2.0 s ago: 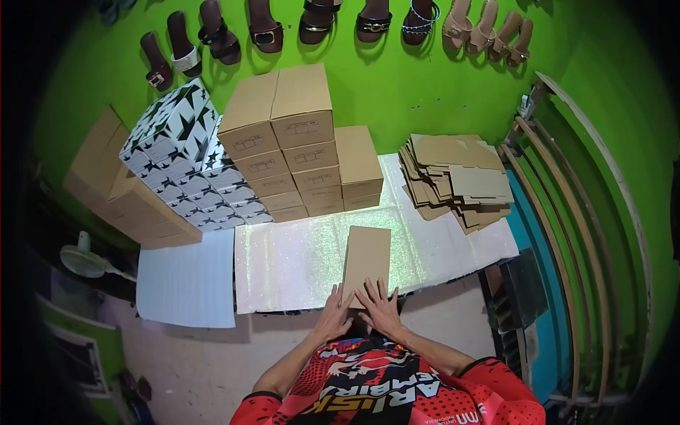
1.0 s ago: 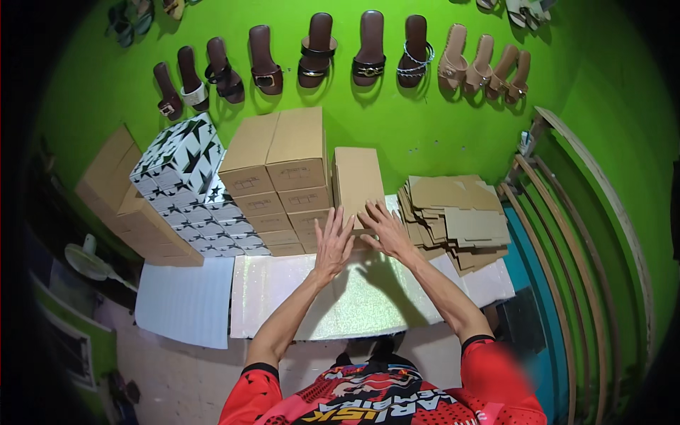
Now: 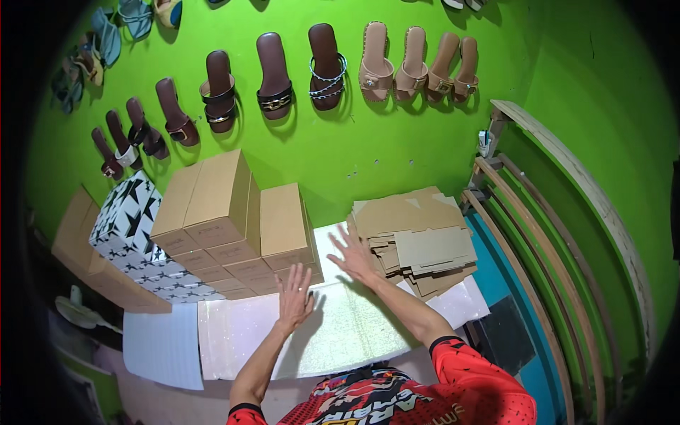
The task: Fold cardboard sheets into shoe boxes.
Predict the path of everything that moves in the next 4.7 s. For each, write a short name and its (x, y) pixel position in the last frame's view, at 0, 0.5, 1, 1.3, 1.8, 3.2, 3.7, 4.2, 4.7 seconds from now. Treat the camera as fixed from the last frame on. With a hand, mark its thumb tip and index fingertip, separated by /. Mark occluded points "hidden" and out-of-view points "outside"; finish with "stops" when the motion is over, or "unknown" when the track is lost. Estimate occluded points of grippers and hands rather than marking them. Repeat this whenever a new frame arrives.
foldable brown cardboard shoe box blank: (414, 229) (423, 229) (402, 269) (392, 286) (370, 321) (289, 357) (279, 359) (272, 363) (266, 363)
left hand: (312, 297)/(308, 269) (337, 315)/(338, 287) (353, 310)/(352, 282) (351, 322)/(350, 294) (345, 342)/(344, 325) (307, 365)/(294, 346) (309, 347)/(286, 329) (299, 355)/(290, 338) (275, 363)/(275, 344)
right hand: (326, 257)/(329, 233) (394, 244)/(405, 228) (386, 285)/(395, 268) (399, 260)/(405, 238) (384, 302)/(394, 281) (304, 334)/(309, 325) (301, 338)/(305, 335) (309, 346)/(314, 328) (314, 371)/(291, 362)

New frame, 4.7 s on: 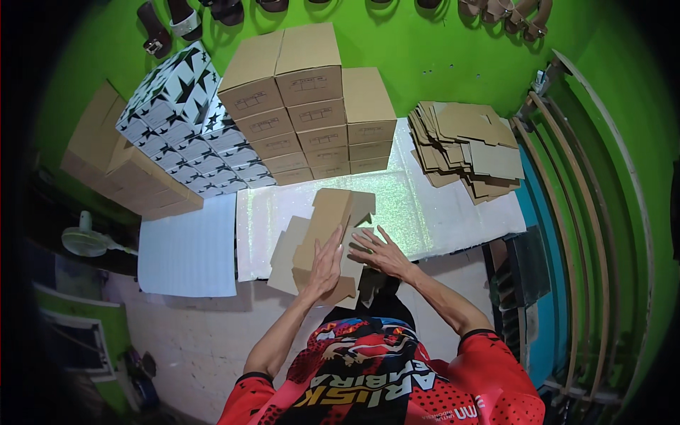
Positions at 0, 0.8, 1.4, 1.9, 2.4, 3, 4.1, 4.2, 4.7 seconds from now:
foldable brown cardboard shoe box blank: (331, 246) (347, 237) (336, 225) (339, 226) (350, 245) (360, 230) stops
left hand: (339, 248)/(339, 227) (322, 227)/(331, 215) (318, 233)/(316, 208) (314, 227)/(320, 204) (327, 230)/(331, 218) (333, 220)/(337, 208) (306, 217)/(294, 203) (306, 217)/(298, 206) (344, 227)/(346, 201)
right hand: (369, 263)/(349, 250) (357, 276)/(349, 249) (335, 266)/(329, 230) (346, 260)/(339, 240) (348, 276)/(356, 268) (353, 259)/(360, 255) (348, 251)/(353, 229) (352, 253)/(358, 233) (355, 267)/(358, 243)

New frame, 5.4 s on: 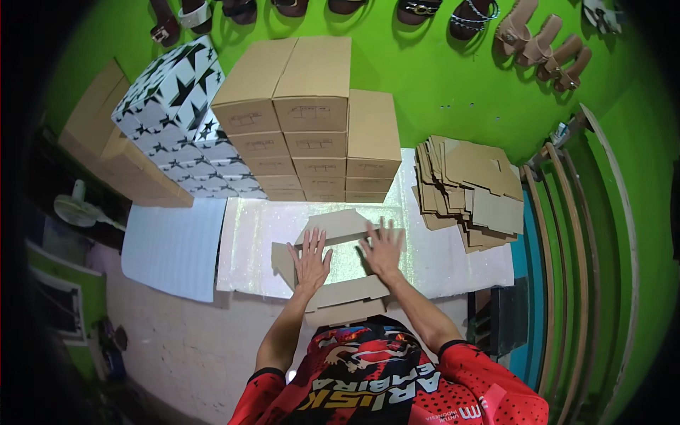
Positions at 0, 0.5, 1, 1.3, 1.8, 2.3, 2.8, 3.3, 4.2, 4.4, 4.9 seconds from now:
left hand: (330, 253)/(322, 232) (329, 252)/(320, 231) (323, 288)/(318, 265) (323, 274)/(318, 253) (313, 273)/(307, 248) (324, 272)/(319, 253) (323, 276)/(311, 254) (319, 273)/(308, 252) (328, 280)/(312, 255) unknown
right hand: (358, 242)/(367, 222) (351, 283)/(353, 259) (354, 300)/(351, 266) (361, 307)/(354, 274) (366, 278)/(367, 272) (330, 279)/(333, 253) (339, 281)/(343, 255) (334, 283)/(335, 259) (326, 281)/(323, 254) stops

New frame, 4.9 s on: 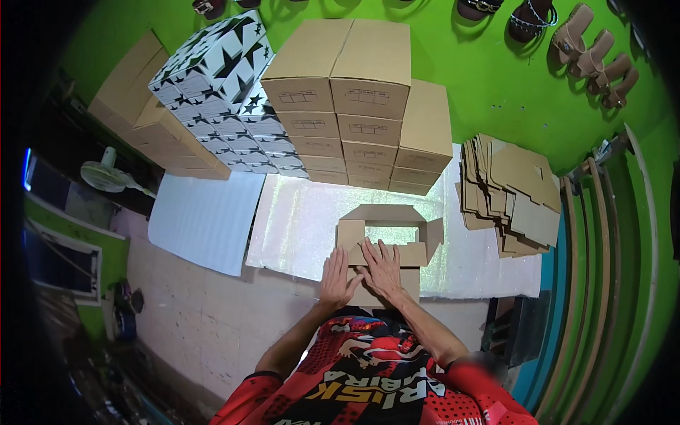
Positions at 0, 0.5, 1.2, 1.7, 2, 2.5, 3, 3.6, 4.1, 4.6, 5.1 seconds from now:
left hand: (361, 273)/(343, 246) (361, 255)/(346, 228) (370, 271)/(370, 234) (374, 270)/(365, 239) (373, 270)/(364, 239) (374, 270)/(364, 240) (349, 237)/(339, 211) (351, 237)/(352, 223) (359, 238)/(354, 211) stops
right hand: (360, 267)/(364, 242) (359, 267)/(364, 243) (392, 275)/(403, 251) (399, 267)/(421, 241) (399, 253)/(422, 229) (408, 267)/(420, 251) (418, 242)/(431, 214) (418, 241)/(420, 227) (389, 241)/(400, 217) stops

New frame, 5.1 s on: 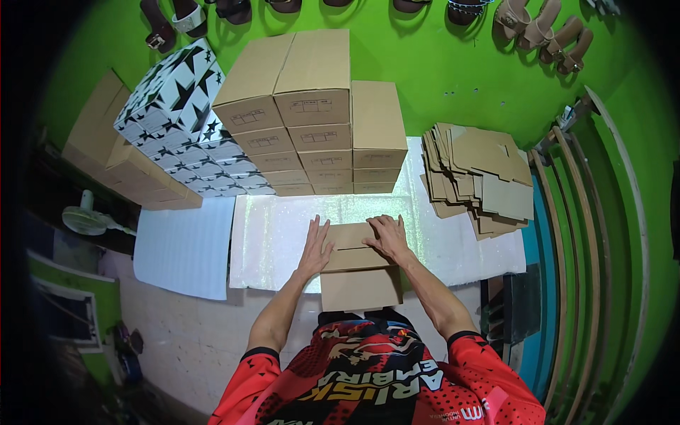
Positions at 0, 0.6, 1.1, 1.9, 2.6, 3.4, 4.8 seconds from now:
left hand: (331, 245)/(327, 221) (352, 269)/(346, 239) (358, 275)/(354, 249) (338, 284)/(328, 237) (350, 281)/(347, 251) (349, 283)/(338, 229) (334, 245)/(323, 224)
right hand: (362, 241)/(369, 220) (358, 242)/(360, 219) (359, 241)/(359, 224) (340, 250)/(348, 220) (343, 246)/(344, 227) (347, 260)/(346, 222) (345, 269)/(349, 228)

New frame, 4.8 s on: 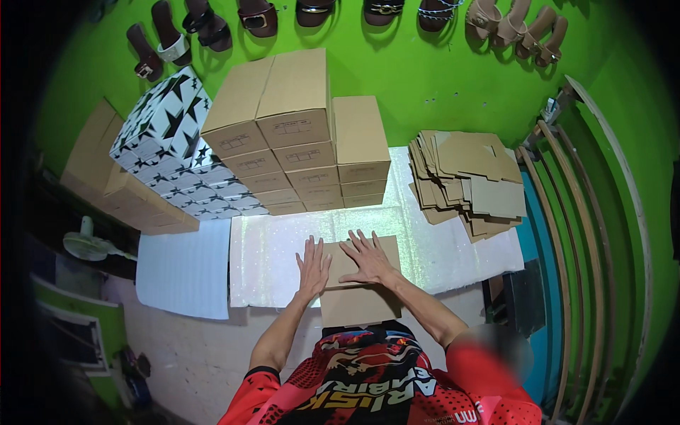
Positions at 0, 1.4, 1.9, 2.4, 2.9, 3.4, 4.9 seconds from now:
foldable brown cardboard shoe box blank: (359, 273) (354, 268) (354, 278) (348, 272) (342, 259) (341, 258) (345, 269)
left hand: (330, 259)/(318, 240) (340, 284)/(333, 268) (339, 284)/(329, 261) (327, 289)/(325, 278) (324, 296)/(329, 284) (327, 299)/(323, 278) (328, 300)/(314, 276)
right hand: (341, 281)/(343, 241) (369, 267)/(377, 248) (375, 278)/(373, 249) (377, 285)/(379, 268) (377, 289)/(373, 280) (372, 293)/(371, 272) (339, 244)/(345, 226)

